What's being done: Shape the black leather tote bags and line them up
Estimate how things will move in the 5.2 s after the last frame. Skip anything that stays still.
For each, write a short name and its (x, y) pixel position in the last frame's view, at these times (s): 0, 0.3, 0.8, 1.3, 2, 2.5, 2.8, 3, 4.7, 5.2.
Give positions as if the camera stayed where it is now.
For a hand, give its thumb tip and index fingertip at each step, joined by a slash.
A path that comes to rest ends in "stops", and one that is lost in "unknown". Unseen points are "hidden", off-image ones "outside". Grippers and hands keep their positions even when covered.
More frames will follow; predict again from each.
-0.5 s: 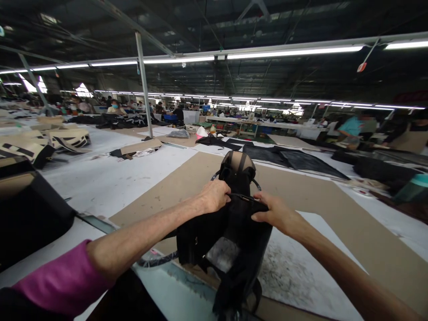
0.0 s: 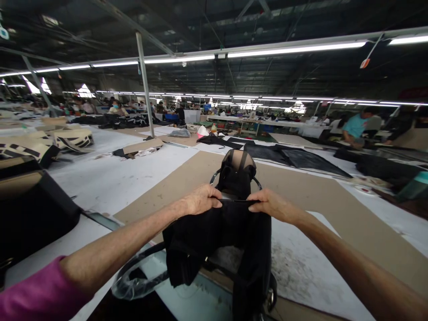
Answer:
black leather tote bag: (222, 243) (222, 242) (223, 244) (223, 244) (225, 248) (233, 247) (228, 247) (226, 251) (229, 225) (230, 241)
left hand: (221, 205)/(221, 210) (221, 206)/(231, 206) (223, 209)/(232, 211) (223, 211)/(232, 212) (234, 215)/(230, 215) (233, 206)/(228, 213) (214, 213)/(209, 218) (183, 227)/(176, 242) (196, 215)/(201, 198) (186, 206)/(197, 202)
right hand: (252, 210)/(252, 213) (248, 206)/(252, 210) (249, 204)/(251, 211) (242, 206)/(248, 214) (237, 205)/(238, 212) (244, 204)/(253, 213) (243, 202)/(253, 212) (243, 203)/(251, 210) unknown

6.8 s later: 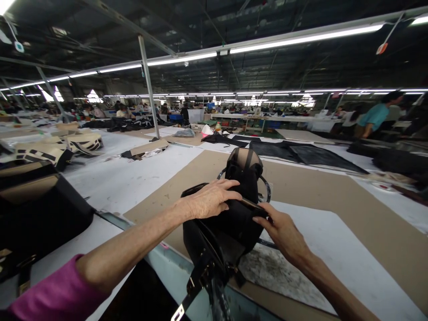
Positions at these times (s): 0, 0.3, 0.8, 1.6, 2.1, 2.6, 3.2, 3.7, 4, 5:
black leather tote bag: (222, 234) (223, 233) (223, 230) (219, 226) (219, 225) (219, 226) (216, 225) (215, 226) (215, 227) (236, 233)
left hand: (227, 206)/(241, 201) (220, 205)/(220, 205) (208, 196)/(209, 198) (207, 193)/(207, 196) (207, 192)/(208, 195) (208, 192)/(209, 195) (207, 195)/(207, 186) (198, 198)/(199, 194) (193, 204)/(196, 186) (212, 192)/(214, 192)
right hand: (258, 217)/(255, 211) (260, 216)/(258, 210) (255, 212)/(256, 202) (253, 203)/(252, 197) (252, 199)/(251, 198) (242, 195)/(244, 193) (223, 189)/(226, 194) (218, 188)/(223, 192) (215, 189)/(221, 194) (238, 197)/(247, 202)

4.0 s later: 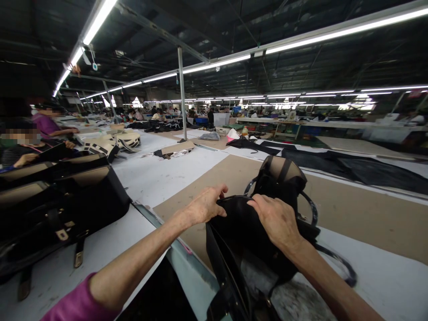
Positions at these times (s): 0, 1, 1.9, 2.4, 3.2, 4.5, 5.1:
black leather tote bag: (249, 246) (276, 260) (279, 259) (282, 259) (279, 262) (254, 261) (259, 255)
left hand: (223, 214)/(227, 194) (245, 204)/(248, 205) (250, 199)/(247, 202) (250, 199)/(249, 202) (250, 196)/(255, 192) (195, 222)/(203, 210) (238, 211)/(238, 205)
right hand: (249, 201)/(255, 207) (279, 215)/(289, 224) (277, 207)/(286, 215) (271, 202)/(275, 207) (260, 198)/(262, 204) (264, 202)/(273, 211) (271, 209)/(276, 217)

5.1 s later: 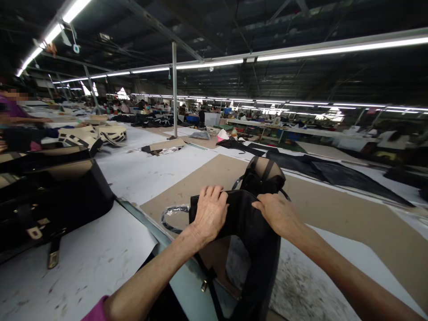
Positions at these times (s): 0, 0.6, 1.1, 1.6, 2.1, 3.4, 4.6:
left hand: (228, 205)/(227, 199) (235, 210)/(234, 212) (244, 199)/(242, 195) (245, 197)/(242, 203) (238, 196)/(239, 198) (240, 200)/(243, 200) (246, 191)/(244, 195)

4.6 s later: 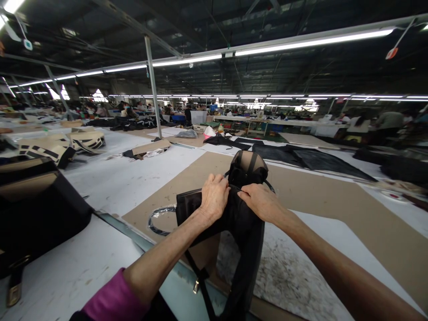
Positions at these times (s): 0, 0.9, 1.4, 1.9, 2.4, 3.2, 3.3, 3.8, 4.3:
left hand: (228, 188)/(227, 191) (232, 187)/(231, 189) (198, 208)/(197, 191) (194, 206)/(195, 202) (192, 203)/(196, 202) (195, 204)/(201, 201) (195, 205)/(202, 201) (195, 206)/(202, 202) (191, 203)/(198, 200)
right hand: (240, 193)/(245, 201) (239, 194)/(242, 194) (236, 192)/(237, 196) (236, 191)/(240, 197) (236, 191)/(236, 193) (231, 195)/(220, 187) (226, 197)/(218, 189) (226, 192)/(220, 192) (227, 189)/(226, 193)

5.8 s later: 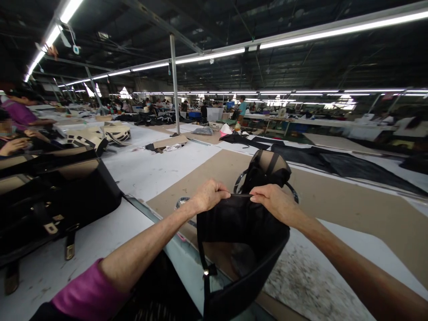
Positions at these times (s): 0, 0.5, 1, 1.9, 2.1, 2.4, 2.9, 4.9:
left hand: (228, 195)/(228, 199) (227, 195)/(227, 200) (221, 197)/(220, 196) (210, 200)/(214, 203) (210, 199)/(212, 204) (216, 199)/(215, 203) (253, 200)/(251, 201) unknown
right hand: (254, 198)/(253, 203) (237, 200)/(241, 204) (235, 196)/(244, 205) (218, 200)/(224, 207) (248, 197)/(256, 206) (254, 198)/(262, 207) (255, 201)/(256, 205) unknown

